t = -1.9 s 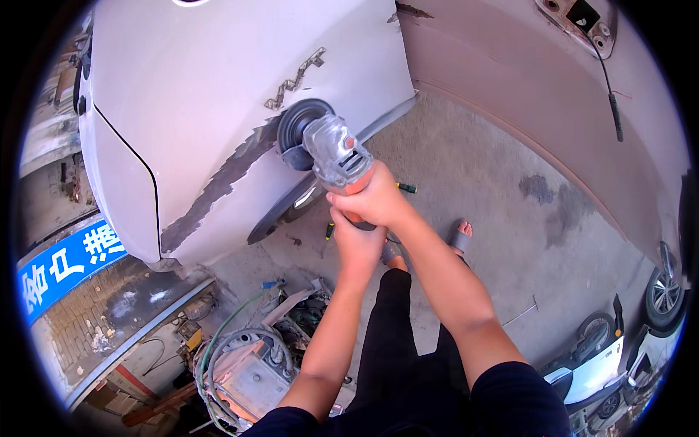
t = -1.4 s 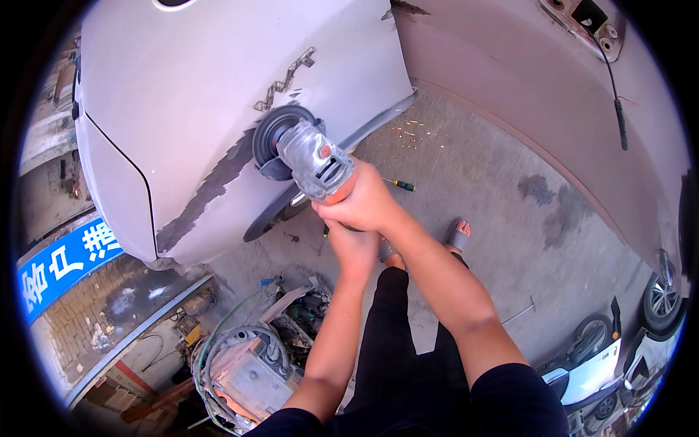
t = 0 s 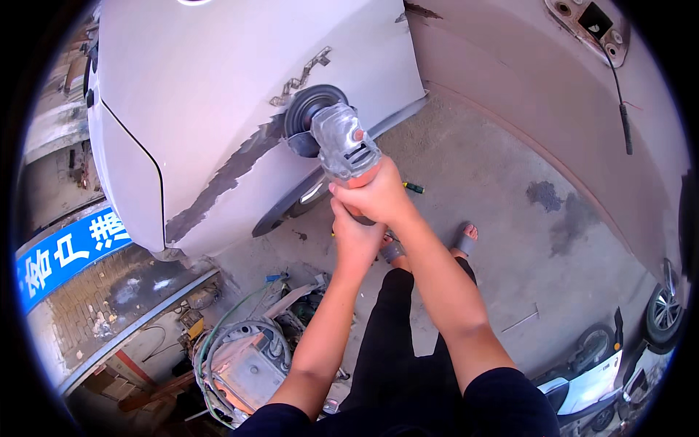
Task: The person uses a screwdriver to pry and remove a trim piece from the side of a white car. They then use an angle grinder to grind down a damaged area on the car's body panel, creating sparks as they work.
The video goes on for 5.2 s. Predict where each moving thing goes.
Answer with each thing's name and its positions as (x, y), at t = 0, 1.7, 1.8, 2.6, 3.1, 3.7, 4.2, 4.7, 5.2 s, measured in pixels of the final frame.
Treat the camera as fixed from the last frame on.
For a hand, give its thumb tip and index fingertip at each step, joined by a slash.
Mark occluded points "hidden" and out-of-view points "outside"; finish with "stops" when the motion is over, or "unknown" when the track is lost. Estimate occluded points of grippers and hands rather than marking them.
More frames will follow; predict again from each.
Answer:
orange and silver angle grinder: (342, 143) (327, 156) (324, 163) (329, 157) (350, 149) (360, 149) (359, 137) (359, 149) (356, 139)
left hand: (384, 214)/(342, 192) (371, 215)/(343, 193) (370, 216)/(341, 194) (379, 217)/(338, 195) (398, 217)/(354, 188) (412, 219)/(378, 192) (407, 209)/(366, 181) (398, 209)/(361, 191) (408, 206)/(357, 182)
right hand: (331, 193)/(339, 167) (311, 204)/(324, 170) (310, 205)/(323, 171) (324, 200)/(331, 173) (342, 188)/(355, 163) (351, 189)/(367, 163) (350, 179)/(363, 156) (349, 185)/(353, 167) (351, 178)/(355, 157)

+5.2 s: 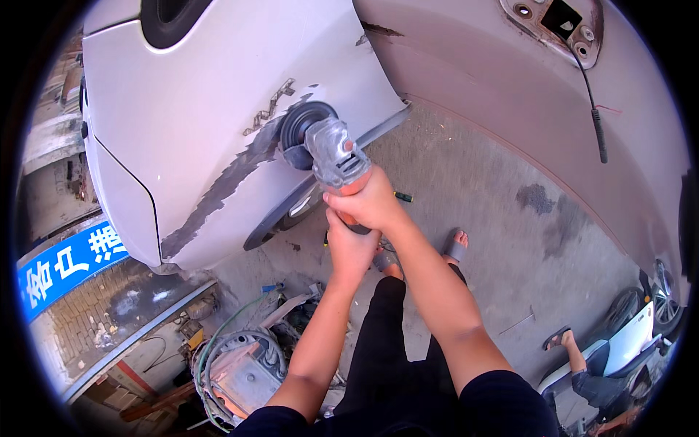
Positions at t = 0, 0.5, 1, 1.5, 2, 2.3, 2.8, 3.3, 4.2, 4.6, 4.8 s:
orange and silver angle grinder: (333, 156) (348, 133) (341, 157) (346, 158) (393, 207) (389, 192) (397, 213) (348, 158) (342, 152) (345, 153) (349, 147)
left hand: (387, 219)/(338, 197) (385, 207)/(346, 191) (398, 222)/(354, 208) (394, 225)/(355, 213) (410, 271)/(382, 255) (403, 260)/(376, 243) (408, 275)/(381, 257) (383, 228)/(345, 208) (391, 226)/(349, 195) stops
right hand: (328, 195)/(332, 174) (336, 176)/(336, 156) (336, 194)/(338, 174) (341, 195)/(342, 180) (380, 234)/(378, 217) (375, 219)/(373, 202) (382, 238)/(381, 220) (337, 198)/(335, 177) (333, 192)/(346, 170) (333, 193)/(347, 171) (335, 188)/(349, 165)

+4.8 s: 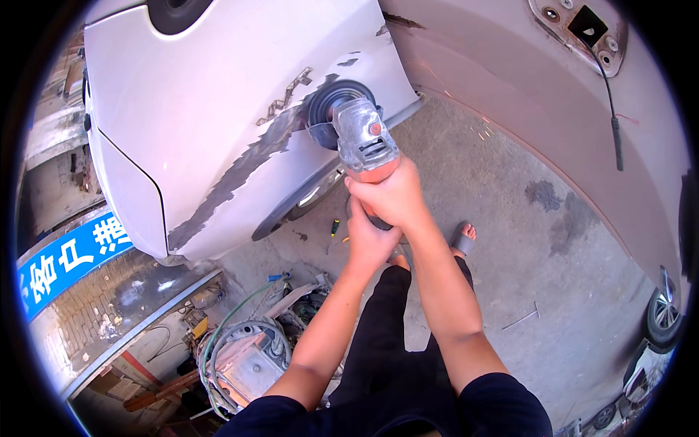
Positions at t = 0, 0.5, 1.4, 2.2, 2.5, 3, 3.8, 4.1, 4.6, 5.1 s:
orange and silver angle grinder: (363, 139) (378, 139) (376, 129) (374, 141) (370, 141) (386, 113) (397, 125) (391, 127) (381, 114) (370, 136)
left hand: (408, 216)/(366, 185) (418, 213)/(378, 185) (422, 206)/(382, 184) (422, 208)/(385, 188) (421, 207)/(382, 187) (407, 198)/(369, 179) (424, 207)/(389, 186) (424, 201)/(388, 180) (421, 195)/(380, 173) (424, 201)/(380, 174)
right hand: (349, 180)/(362, 157) (365, 175)/(373, 158) (366, 169)/(370, 155) (364, 178)/(371, 162) (362, 178)/(370, 160) (364, 157)/(365, 138) (379, 162)/(382, 143) (372, 163)/(380, 148) (367, 165)/(369, 145) (364, 175)/(371, 157)

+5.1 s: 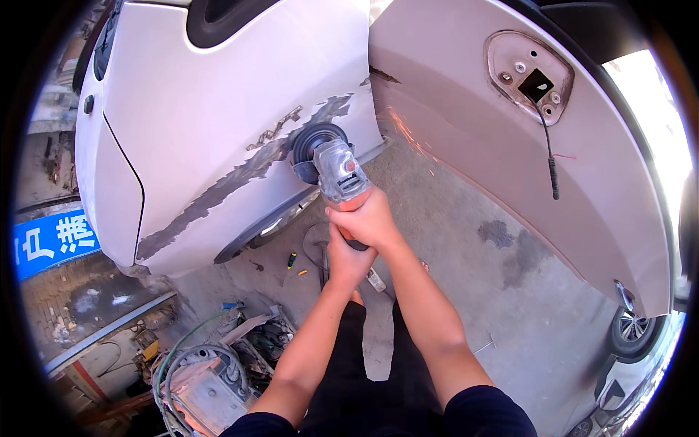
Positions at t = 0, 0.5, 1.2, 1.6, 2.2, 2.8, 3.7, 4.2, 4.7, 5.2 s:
orange and silver angle grinder: (339, 173) (338, 158) (314, 176) (319, 169) (322, 169) (315, 178) (319, 163) (312, 177) (309, 174) (316, 173)
left hand: (382, 234)/(343, 208) (370, 231)/(335, 213) (358, 238)/(320, 220) (355, 237)/(318, 215) (361, 241)/(323, 221) (360, 240)/(318, 217) (364, 225)/(327, 204) (363, 230)/(326, 212) (357, 223)/(338, 211) (367, 228)/(325, 207)
right hand: (330, 207)/(337, 191) (323, 199)/(330, 186) (303, 218)/(308, 200) (310, 213)/(311, 191) (307, 215)/(311, 195) (307, 221)/(312, 198) (313, 208)/(321, 181) (308, 218)/(318, 189) (309, 215)/(318, 182) (312, 213)/(322, 185)

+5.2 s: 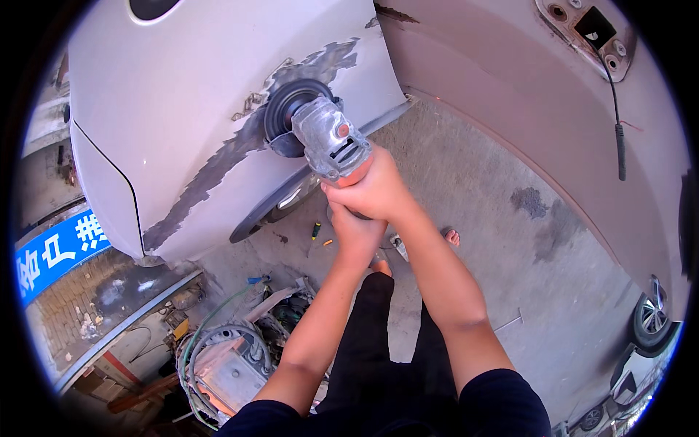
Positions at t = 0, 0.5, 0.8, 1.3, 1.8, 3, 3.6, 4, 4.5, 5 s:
orange and silver angle grinder: (328, 139) (336, 135) (342, 134) (343, 116) (345, 133) (340, 119) (325, 131) (357, 110) (367, 117) (373, 108)
left hand: (391, 200)/(342, 177) (393, 203)/(346, 178) (392, 204)/(344, 176) (384, 199)/(332, 167) (373, 213)/(330, 187) (384, 210)/(336, 178) (366, 214)/(321, 187) (382, 201)/(340, 172) (389, 203)/(349, 180) (390, 202)/(351, 180)
right hand: (324, 186)/(335, 153) (332, 178)/(338, 155) (334, 177)/(340, 155) (329, 168)/(336, 148) (325, 173)/(327, 154) (330, 162)/(334, 142) (311, 175)/(316, 149) (338, 156)/(336, 130) (350, 153)/(347, 128) (356, 149)/(351, 122)

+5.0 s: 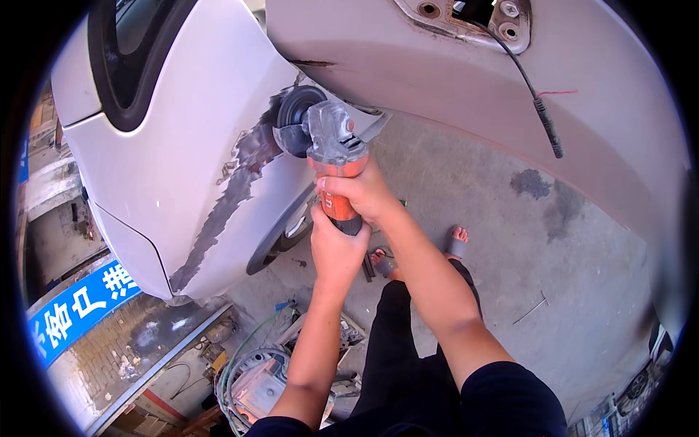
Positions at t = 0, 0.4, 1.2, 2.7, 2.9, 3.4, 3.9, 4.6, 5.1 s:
orange and silver angle grinder: (333, 142) (337, 144) (329, 161) (352, 136) (355, 135) (354, 134) (350, 135) (340, 141) (343, 138)
left hand: (368, 220)/(331, 208) (372, 219)/(332, 206) (382, 222)/(341, 208) (381, 227)/(352, 199) (381, 227)/(353, 204) (380, 227)/(353, 202) (373, 233)/(347, 205) (373, 228)/(343, 206) (375, 223)/(342, 201)
right hand: (322, 183)/(316, 160) (327, 186)/(319, 163) (321, 198)/(323, 181) (330, 173)/(336, 161) (333, 171)/(338, 161) (333, 171)/(341, 162) (327, 169)/(336, 162) (319, 180)/(325, 167) (324, 178)/(328, 161)

